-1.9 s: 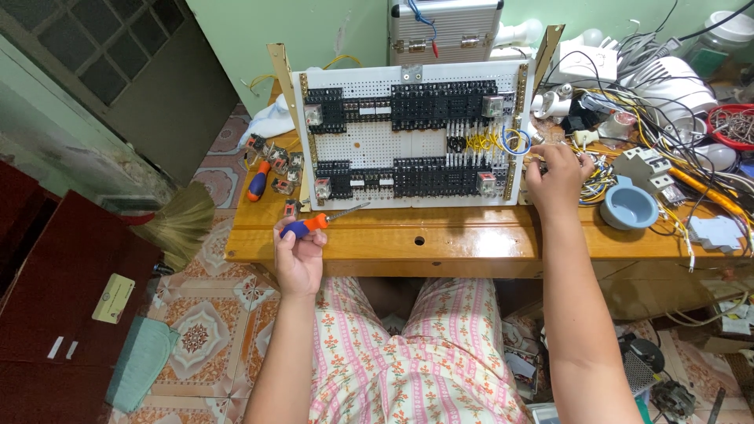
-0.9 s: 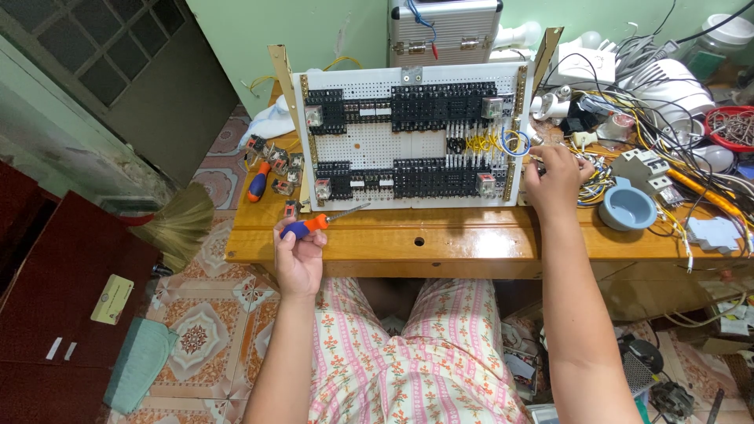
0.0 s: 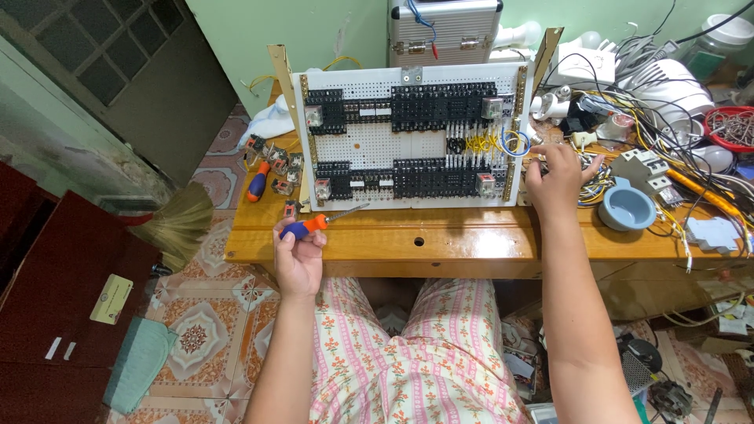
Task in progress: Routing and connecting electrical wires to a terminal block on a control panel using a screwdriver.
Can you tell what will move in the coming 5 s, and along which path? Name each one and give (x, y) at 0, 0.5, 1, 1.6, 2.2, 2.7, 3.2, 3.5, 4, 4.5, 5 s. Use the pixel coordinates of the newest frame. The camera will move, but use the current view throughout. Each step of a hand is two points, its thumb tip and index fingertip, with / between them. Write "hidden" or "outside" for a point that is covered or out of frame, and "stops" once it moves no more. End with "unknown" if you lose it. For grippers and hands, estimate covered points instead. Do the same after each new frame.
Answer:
orange and blue screwdriver: (313, 224) (314, 226) (345, 219) (429, 131) hidden hidden hidden (464, 118) (452, 129) (436, 142) (417, 159)
left hand: (292, 235)/(292, 222) (292, 236)/(292, 222) (317, 226)/(316, 215) (431, 144)/(423, 127) (509, 128)/(521, 107) (493, 121)/(495, 123) (503, 127)/(499, 91) (505, 131)/(489, 81) (518, 137)/(496, 63) (487, 128)/(509, 76) (422, 173)/(411, 125)
right hand: (535, 162)/(531, 152) (545, 157)/(543, 144) (504, 162)/(504, 152) (445, 146)/(454, 137) (454, 141)/(464, 137) (448, 144)/(464, 135) (450, 137)/(461, 127) (450, 142)/(458, 132) (456, 140)/(460, 132) (466, 139)/(463, 134) (453, 126)/(450, 123)

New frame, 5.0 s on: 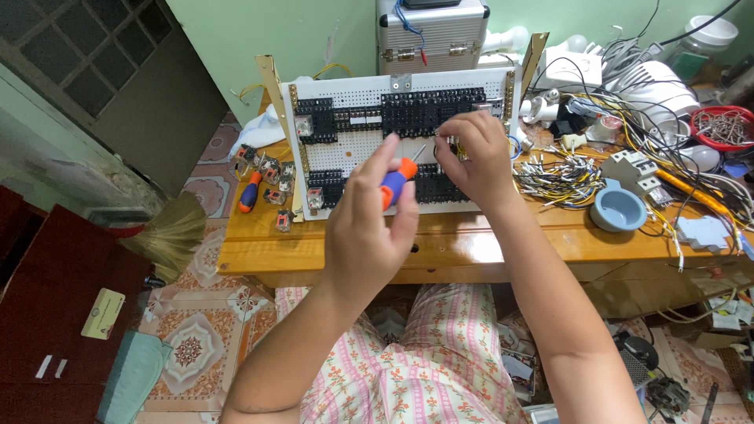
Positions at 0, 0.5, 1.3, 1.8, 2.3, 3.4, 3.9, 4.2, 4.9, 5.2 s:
orange and blue screwdriver: (402, 174) (399, 200) (446, 195) hidden hidden (445, 186) stops
short black wire with white ferrules: (437, 150) (431, 150) (438, 148) (440, 147) (439, 147) (443, 148) (447, 147) (462, 140) (468, 147) (463, 136)
left hand: (407, 188)/(394, 140) (404, 210)/(395, 175) (454, 213)/(469, 187) (473, 190)/(476, 194) (479, 200)/(472, 188) (472, 201)/(456, 162) (471, 200)/(466, 149) (472, 196)/(475, 158) (467, 192)/(477, 169) (466, 207)/(477, 163)
right hand: (440, 135)/(437, 133) (447, 131)/(437, 128) (430, 152)/(434, 139) (432, 153)/(435, 139) (433, 152)/(436, 139) (428, 152)/(435, 134) (459, 149)/(450, 141) (478, 144)/(475, 139) (491, 136)/(491, 141) (480, 133)/(481, 137)

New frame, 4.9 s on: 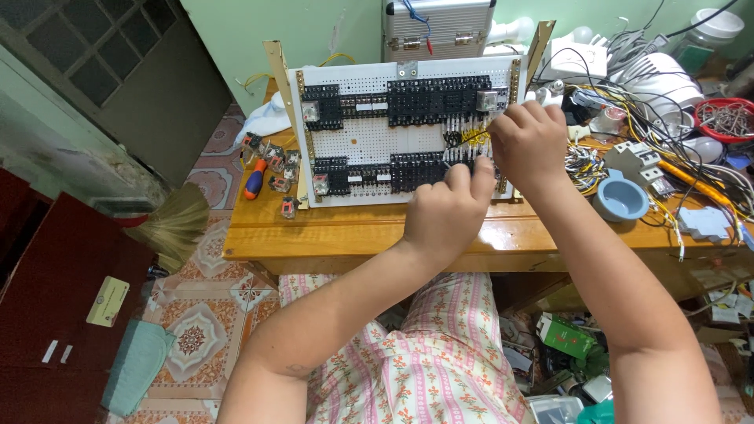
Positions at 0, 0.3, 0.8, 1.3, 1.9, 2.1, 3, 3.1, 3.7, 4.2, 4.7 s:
orange and blue screwdriver: (455, 172) (457, 172) (456, 172) (444, 175) (428, 179) (421, 175) hidden hidden hidden hidden hidden
short black wire with white ferrules: (474, 137) (470, 126) (474, 123) (478, 120) (577, 151) (575, 159) hidden hidden hidden hidden hidden
left hand: (473, 179)/(484, 157) (472, 194)/(484, 150) (490, 182)/(474, 134) (471, 185)/(487, 139) (438, 187)/(424, 147) (431, 181)/(414, 142) (455, 136)/(463, 110) (460, 137)/(475, 112) (475, 108)/(475, 86) (491, 125)/(489, 63) (480, 126)/(472, 80)
right hand: (497, 126)/(497, 131) (487, 123)/(487, 127) (461, 107)/(460, 120) (484, 105)/(485, 113) (581, 147)/(579, 148) (574, 158)/(580, 156) (446, 137)/(447, 134) (445, 139)/(446, 139) (451, 128)/(450, 145) (478, 116)/(466, 128) (470, 120)/(464, 136)

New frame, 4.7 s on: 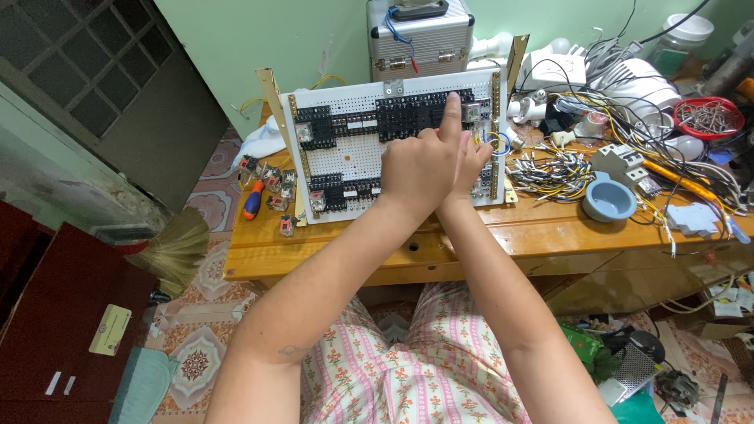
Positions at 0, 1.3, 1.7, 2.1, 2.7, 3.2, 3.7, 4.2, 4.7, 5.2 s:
orange and blue screwdriver: hidden hidden (368, 214) (359, 230) (367, 237) (369, 239) (370, 240) (370, 240) stops
left hand: (464, 137)/(453, 95) (434, 161)/(436, 117) (345, 224)/(338, 196) (337, 236)/(335, 222) (347, 239)/(345, 226) (348, 241)/(346, 228) (350, 242)/(348, 229) (349, 243)/(347, 229) (350, 244)/(348, 230) (345, 241)/(339, 227)
right hand: (458, 132)/(453, 147) (437, 144)/(439, 157) (431, 154)/(433, 155) (437, 151)/(443, 146) (429, 152)/(428, 152) (434, 154)/(435, 150) (430, 151)/(431, 150) (423, 164)/(424, 161) (431, 158)/(432, 145) (433, 156)/(428, 151)

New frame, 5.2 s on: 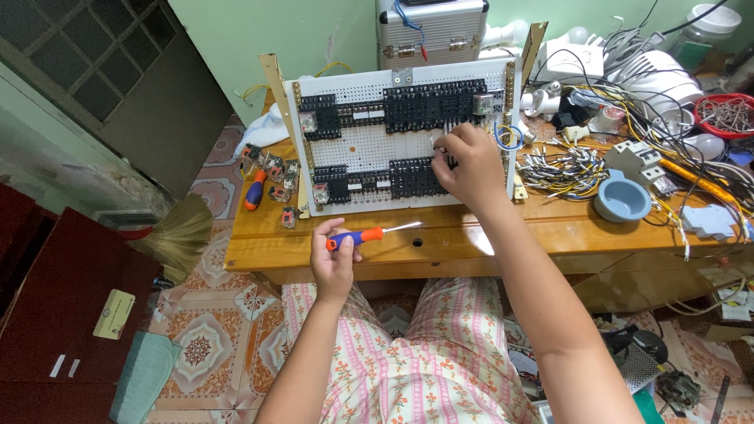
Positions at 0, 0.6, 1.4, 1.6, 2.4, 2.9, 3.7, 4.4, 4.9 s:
orange and blue screwdriver: (368, 236) (369, 235) (362, 227) (358, 182) (439, 124) hidden hidden (400, 134) (403, 177)
short black wire with white ferrules: (445, 154) (434, 142) (435, 143) (438, 147) (451, 142) hidden hidden (440, 146) (442, 147)
left hand: (348, 237)/(342, 222) (349, 238)/(343, 223) (340, 229)/(335, 216) (336, 185)/(330, 174) (448, 134)/(440, 113) (484, 131)/(492, 103) (498, 121)/(478, 58) (391, 138)/(377, 103) (398, 184)/(387, 156)
right hand: (441, 151)/(436, 146) (440, 146)/(433, 135) (438, 148)/(436, 144) (450, 139)/(450, 135) (445, 144)/(455, 141) (450, 148)/(461, 143) (464, 133)/(462, 154) (448, 142)/(451, 142) (460, 126)/(458, 125)

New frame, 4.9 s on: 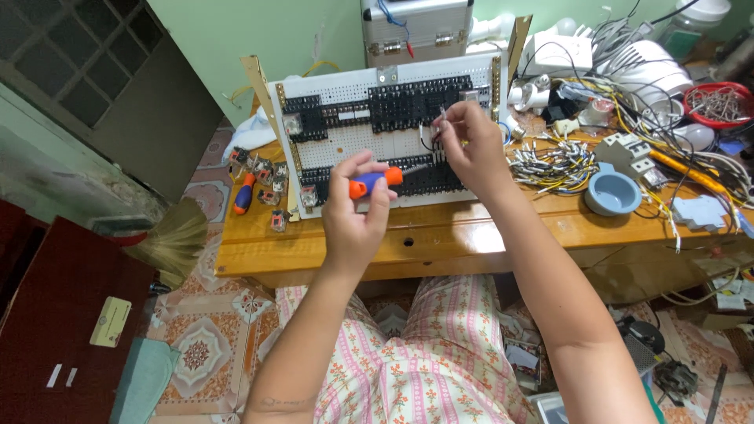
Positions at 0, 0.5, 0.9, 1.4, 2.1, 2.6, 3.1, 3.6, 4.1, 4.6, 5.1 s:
orange and blue screwdriver: (388, 178) (405, 189) (401, 189) (421, 195) hidden hidden (448, 170) (458, 179) (450, 173) (446, 175) (439, 177)
left hand: (382, 185)/(370, 157) (405, 197)/(395, 172) (403, 201)/(393, 177) (428, 199)/(428, 188) (461, 186)/(469, 183) (469, 191)/(476, 172) (459, 176)/(458, 174) (479, 200)/(474, 155) (474, 198)/(461, 153) (471, 198)/(460, 163) (458, 198)/(450, 157)
right hand: (446, 124)/(444, 122) (432, 124)/(434, 118) (429, 134)/(428, 114) (434, 140)/(432, 107) (430, 141)/(430, 109) (430, 141)/(430, 110) (431, 141)/(428, 113) (430, 136)/(434, 107) (423, 137)/(431, 130) (419, 139)/(423, 134) (426, 131)/(436, 122)

